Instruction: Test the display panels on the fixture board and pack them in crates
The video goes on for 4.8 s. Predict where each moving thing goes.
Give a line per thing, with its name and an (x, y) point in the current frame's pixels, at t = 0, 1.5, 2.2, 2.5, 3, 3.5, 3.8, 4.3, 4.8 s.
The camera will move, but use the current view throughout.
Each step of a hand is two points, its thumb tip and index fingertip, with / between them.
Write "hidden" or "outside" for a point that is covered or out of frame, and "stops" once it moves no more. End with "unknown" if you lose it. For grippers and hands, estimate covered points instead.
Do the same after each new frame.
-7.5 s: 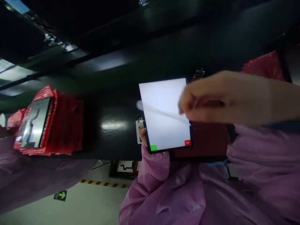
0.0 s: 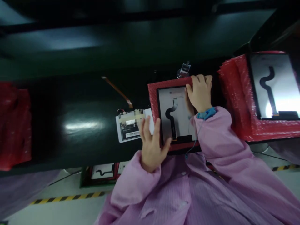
display panel with black ribbon cable: (177, 115) (95, 116) stops
red bubble-wrap sleeve: (175, 116) (95, 117) stops
display panel with black ribbon cable: (275, 86) (275, 86) (275, 86) (251, 120) (181, 121) (180, 113) stops
red bubble-wrap sleeve: (273, 89) (273, 89) (284, 99) (272, 127) (183, 128) (180, 119) stops
orange flex test cable: (118, 91) (118, 91) (118, 91) (118, 91) (118, 91) (118, 91) (118, 91) (131, 91) (125, 92)
left hand: (167, 135)/(157, 117) (77, 127)/(69, 129) (245, 135)/(237, 126) (262, 141)/(246, 135) (180, 141)/(172, 132) (174, 146)/(169, 129) (172, 143)/(165, 126) (141, 104)/(135, 93) (129, 92)/(117, 82)
right hand: (186, 84)/(187, 81) (178, 98)/(177, 96) (265, 135)/(262, 132) (244, 162)/(235, 159) (212, 146)/(211, 134) (202, 135)/(202, 121) (202, 134)/(201, 120) (176, 122)/(174, 111) (171, 118)/(166, 100)

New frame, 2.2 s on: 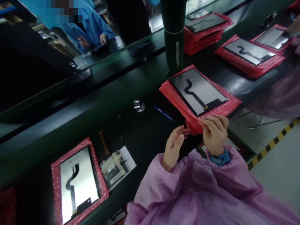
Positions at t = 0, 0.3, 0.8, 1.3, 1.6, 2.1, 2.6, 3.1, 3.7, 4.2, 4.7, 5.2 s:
display panel with black ribbon cable: (198, 91) (198, 115) (153, 142) (150, 136) stops
red bubble-wrap sleeve: (199, 94) (199, 117) (154, 148) (150, 142) stops
orange flex test cable: (104, 143) (104, 143) (104, 143) (104, 143) (104, 143) (102, 139) (100, 143) (98, 141) (114, 147) (122, 153) stops
left hand: (183, 133)/(184, 127) (192, 133)/(189, 131) (151, 162)/(149, 155) (154, 169)/(141, 156) (153, 166)/(138, 154) (112, 147)/(106, 141) (101, 142)/(89, 140) (95, 142)/(102, 140) (112, 147)/(116, 148) (123, 152)/(126, 153) stops
right hand: (201, 123)/(197, 123) (189, 155)/(183, 156) (176, 153)/(174, 142) (167, 146)/(166, 134) (167, 146)/(166, 133) (143, 147)/(140, 138) (144, 144)/(132, 133) (137, 145)/(124, 135) (123, 149)/(131, 153) (126, 152)/(131, 153) stops

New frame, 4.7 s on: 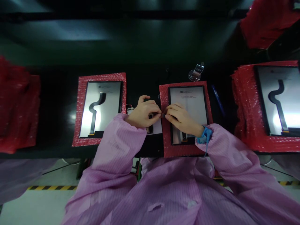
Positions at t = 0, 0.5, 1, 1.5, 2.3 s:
left hand: (160, 114)/(159, 117) (160, 114)/(159, 118) (162, 114)/(160, 118) (162, 114)/(160, 118) (145, 109)/(150, 106)
right hand: (164, 115)/(164, 118) (164, 116)/(164, 118) (163, 116)/(164, 119) (162, 120)/(163, 119) (217, 92)/(211, 87)

